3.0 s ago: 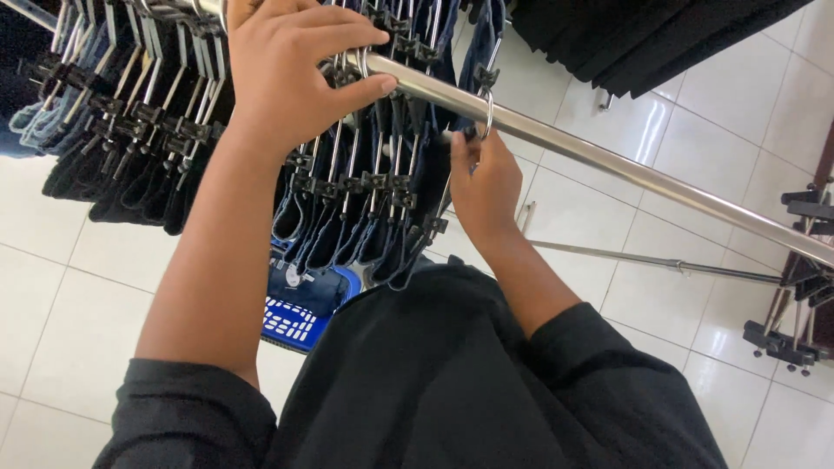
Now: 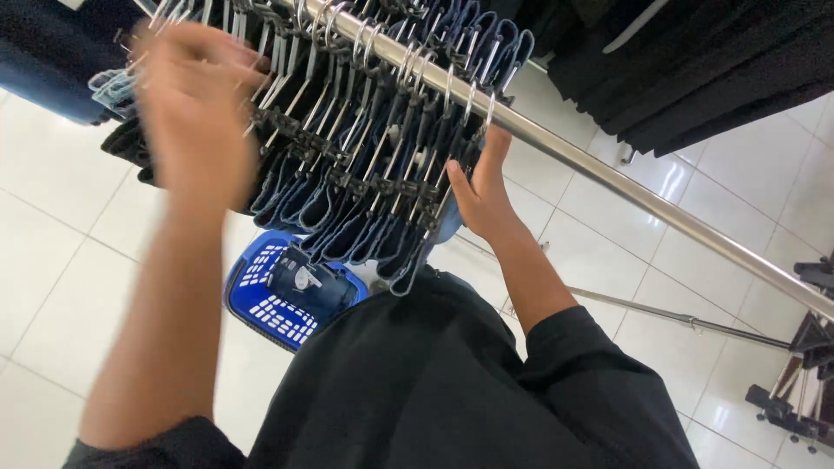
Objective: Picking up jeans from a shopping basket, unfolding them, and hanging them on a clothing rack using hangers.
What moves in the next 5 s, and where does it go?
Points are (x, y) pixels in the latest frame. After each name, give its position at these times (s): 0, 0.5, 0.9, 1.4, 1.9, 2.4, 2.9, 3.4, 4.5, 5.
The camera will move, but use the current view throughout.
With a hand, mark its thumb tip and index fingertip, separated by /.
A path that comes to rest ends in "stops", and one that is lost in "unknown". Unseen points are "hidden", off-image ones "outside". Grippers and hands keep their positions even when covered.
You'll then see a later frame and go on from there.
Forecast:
black and metal clip hanger: hidden hidden (812, 349) (812, 349) (812, 349) (815, 348) (808, 339) (761, 311) (617, 247) (625, 246)
blue jeans on a clip hanger: (459, 176) (454, 201) stops
right hand: (452, 164)/(478, 121) (520, 257)/(521, 255) (563, 299)/(559, 297) outside outside outside outside outside outside (745, 327)/(790, 280)

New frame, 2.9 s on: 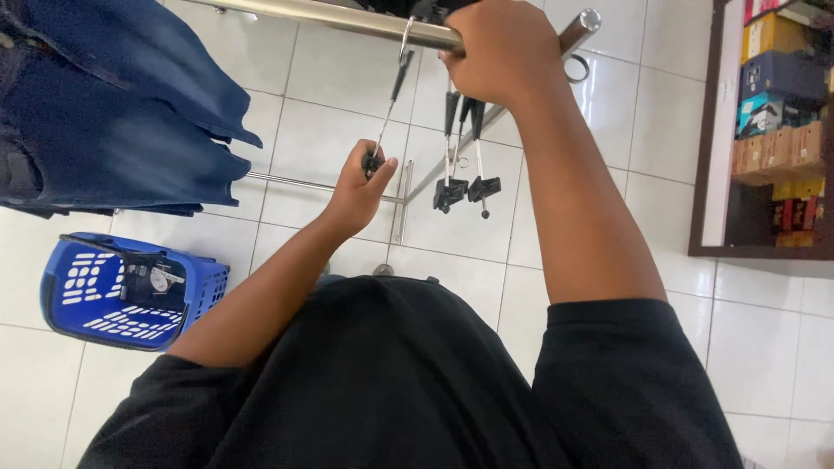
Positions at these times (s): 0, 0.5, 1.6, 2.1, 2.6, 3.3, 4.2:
black and metal clip hanger: (400, 77) (313, 57) (33, 17) (7, 3) outside outside outside
left hand: (392, 158)/(379, 168) (324, 149)/(317, 158) (125, 133)/(125, 140) (148, 322)/(156, 320) (162, 401)/(177, 401) (202, 408)/(217, 412) (283, 411)/(291, 416)
right hand: (450, 54)/(471, 62) (464, 62)/(473, 71) (473, 74)/(487, 61) (172, 46)/outside outside outside outside

